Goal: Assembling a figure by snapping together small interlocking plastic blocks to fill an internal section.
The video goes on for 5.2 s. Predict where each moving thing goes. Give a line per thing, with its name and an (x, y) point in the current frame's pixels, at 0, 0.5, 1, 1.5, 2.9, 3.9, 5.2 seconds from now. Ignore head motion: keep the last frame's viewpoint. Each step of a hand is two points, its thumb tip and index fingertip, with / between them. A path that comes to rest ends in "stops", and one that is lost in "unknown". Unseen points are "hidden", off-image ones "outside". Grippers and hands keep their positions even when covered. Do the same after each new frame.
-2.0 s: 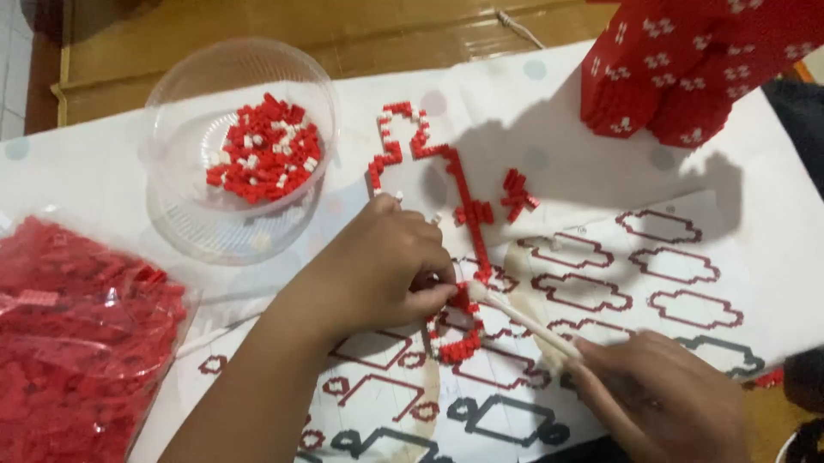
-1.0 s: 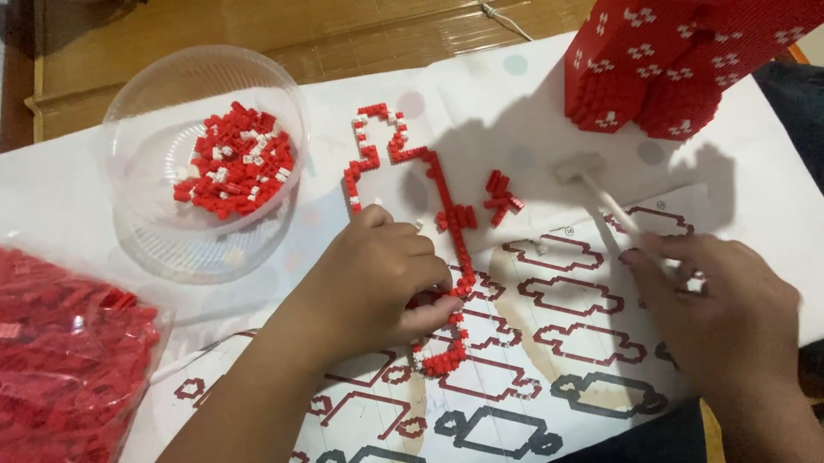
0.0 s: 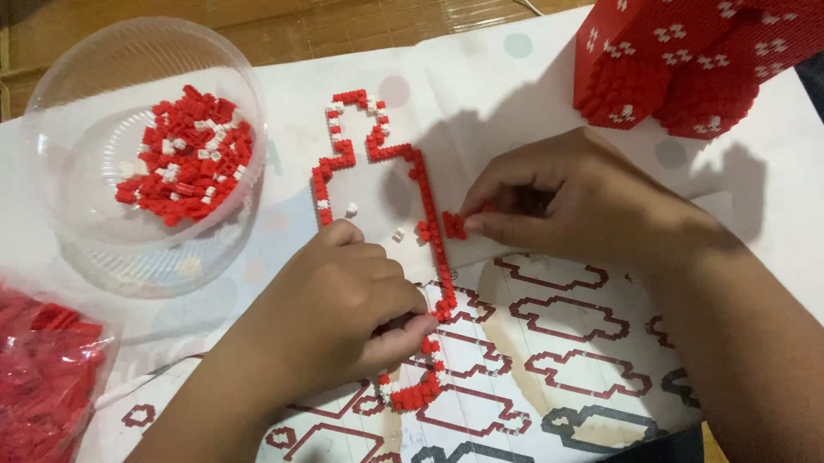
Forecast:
left hand: (427, 304)/(390, 327) (428, 303)/(395, 322) (427, 302)/(409, 315) (440, 318)/(420, 325) (394, 256)/(402, 241) (393, 256)/(389, 251) (419, 267)/(417, 259)
right hand: (473, 232)/(465, 228) (476, 214)/(472, 212) (470, 244)/(462, 241) (473, 239)/(466, 242) (439, 246)/(415, 229) (454, 239)/(428, 222) (431, 261)/(420, 248)

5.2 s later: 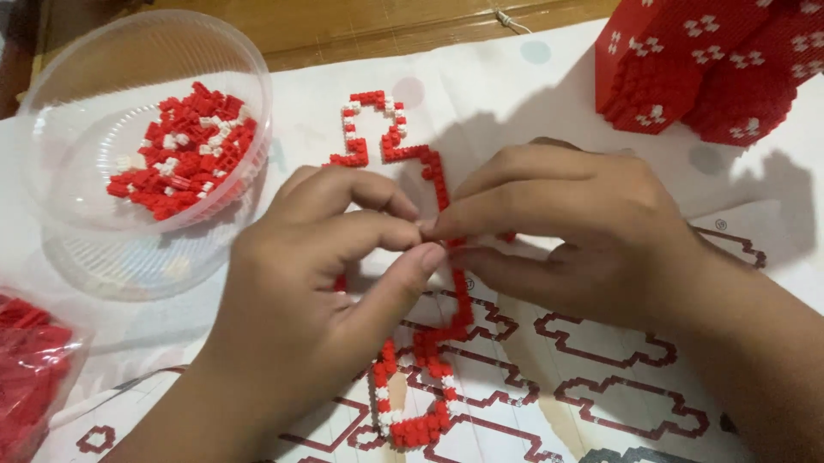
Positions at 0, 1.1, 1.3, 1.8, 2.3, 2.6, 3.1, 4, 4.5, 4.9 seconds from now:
small red brick: (453, 242) (451, 270) (452, 278) (454, 260) (456, 266) (471, 252) (491, 268) (496, 288) (492, 299) (493, 304)
left hand: (433, 252)/(430, 245) (440, 272)/(464, 264) (442, 273)/(463, 274) (439, 253)/(457, 268) (440, 260)/(448, 276) (448, 267)/(460, 273) (446, 315)/(430, 325) (433, 337)/(395, 358) (421, 355)/(393, 358) (415, 368)/(393, 366)
right hand: (447, 250)/(435, 230) (445, 264)/(448, 246) (450, 260)/(460, 260) (443, 268)/(457, 245) (447, 251)/(457, 249) (468, 255)/(480, 248) (507, 270)/(495, 269) (516, 294)/(507, 298) (506, 308)/(482, 295) (504, 313)/(478, 306)

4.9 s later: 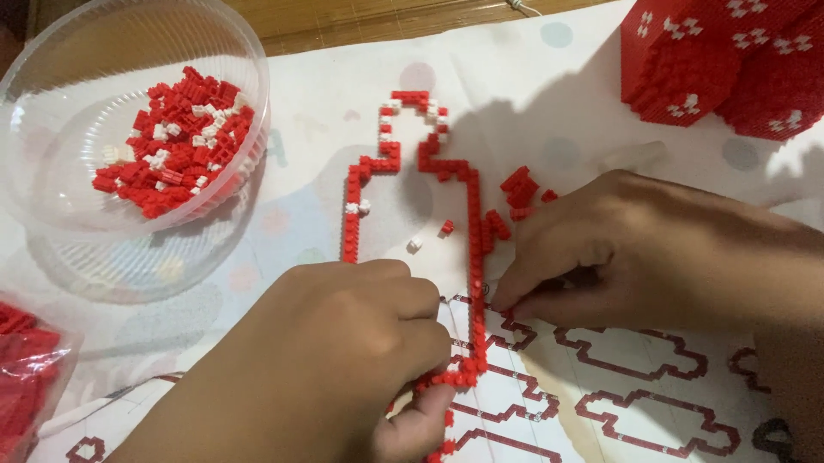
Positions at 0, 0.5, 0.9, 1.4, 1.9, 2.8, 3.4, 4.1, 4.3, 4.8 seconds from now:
small white plastic mallet: (633, 158) (633, 158) (633, 158) (633, 158) (633, 158) (633, 158) (633, 158) (644, 187) (656, 187) (546, 256)
small red brick: (509, 313) (473, 363) hidden hidden hidden hidden hidden hidden hidden hidden
left hand: (424, 381)/(400, 379) (429, 400)/(417, 389) (438, 414)/(416, 380) (441, 409)/(413, 386) (432, 410)/(396, 393) (430, 414)/(409, 389) (437, 398)/(416, 376) (459, 345)/(409, 355) (453, 354)/(409, 355) (452, 364)/(422, 354)
right hand: (520, 323)/(492, 314) (491, 358)/(484, 357) (472, 386)/(454, 384) (475, 371)/(446, 383) (496, 357)/(445, 378) (525, 369)/(435, 380) (499, 362)/(460, 376) (637, 218)/(705, 245) (641, 193)/(680, 217) (557, 287)/(591, 295)

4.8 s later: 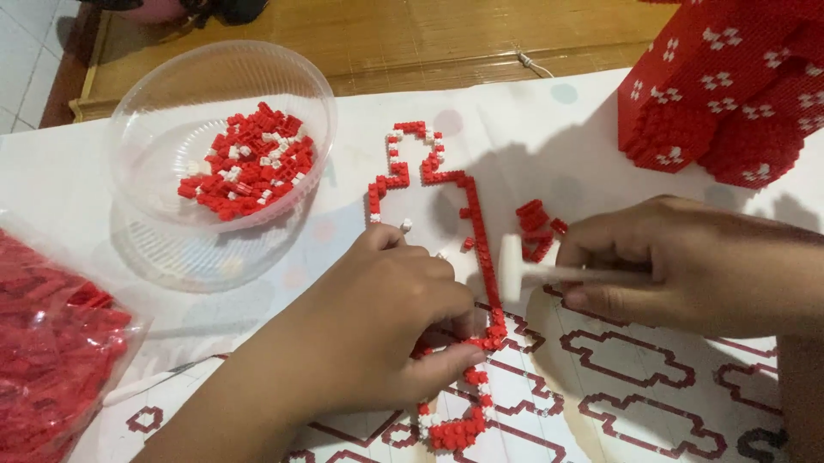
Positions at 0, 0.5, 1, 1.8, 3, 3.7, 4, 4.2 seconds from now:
small white plastic mallet: (556, 273) (572, 322) (550, 315) (567, 184) (562, 169) stops
left hand: (476, 357)/(450, 348) (473, 357)/(441, 352) (470, 356)/(436, 354) (442, 249)/(440, 237) (491, 323)/(481, 318) (425, 271)/(447, 266) (492, 333)/(485, 338) (491, 345)/(486, 339)
right hand: (565, 302)/(595, 311) (610, 303)/(611, 338) (583, 298)/(594, 315) (578, 193)/(636, 239) (544, 254)/(522, 228) (548, 256)/(525, 235) (551, 260)/(545, 258) (554, 263)/(548, 257)

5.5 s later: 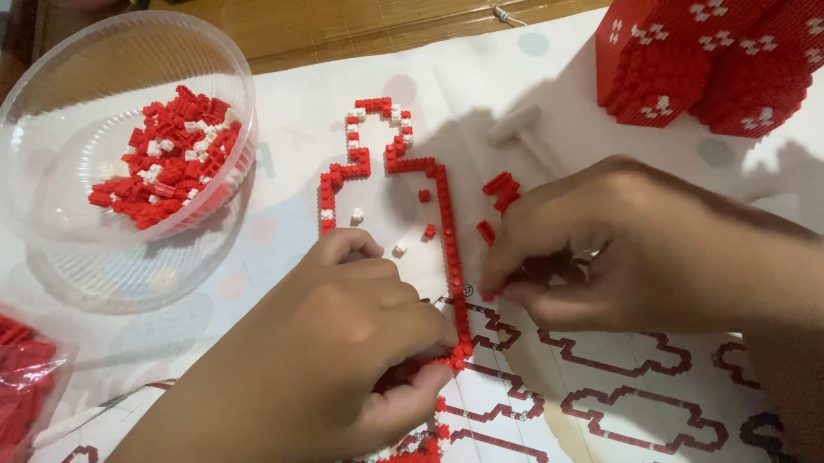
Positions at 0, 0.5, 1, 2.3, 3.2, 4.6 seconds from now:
long red brick: (491, 293) (502, 315) (468, 342) stops
left hand: (446, 354)/(423, 363) (448, 355)/(418, 370) (441, 361)/(410, 361) (441, 361)/(401, 366) (439, 366)/(406, 359) (390, 364)/(384, 382)
right hand: (516, 293)/(485, 303) (522, 318)/(497, 298) (489, 357)/(460, 337) (482, 343)/(468, 332) (493, 346)/(479, 332) (505, 371)/(506, 350)

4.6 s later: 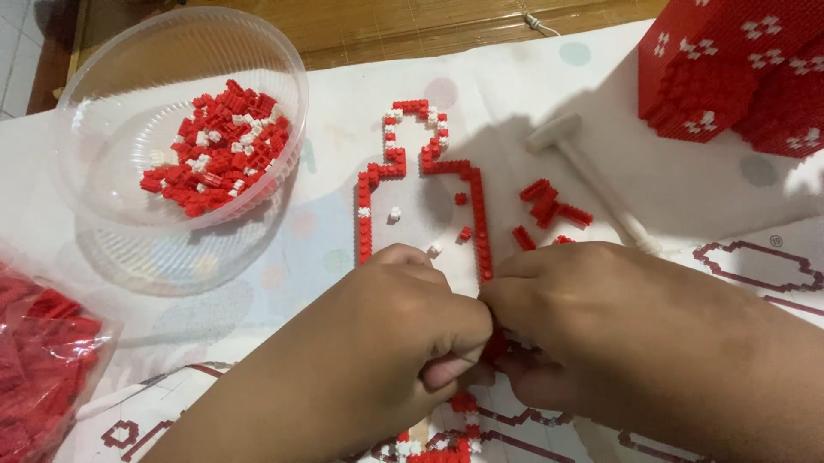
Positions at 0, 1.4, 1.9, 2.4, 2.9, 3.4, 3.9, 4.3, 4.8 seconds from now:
left hand: (425, 362)/(423, 379) (472, 361)/(415, 375) (491, 372)/(470, 364) (495, 368)/(465, 369) (490, 358)/(451, 358) (489, 367)/(461, 354) (490, 367)/(456, 365) (480, 340)/(474, 348) (481, 329)/(484, 329)
right hand: (532, 377)/(535, 356) (507, 366)/(518, 362) (510, 355)/(526, 371) (539, 347)/(534, 369) (541, 347)/(540, 366) (527, 352)/(537, 366) (515, 328)/(531, 346) (525, 328)/(531, 345) (509, 324)/(526, 339)

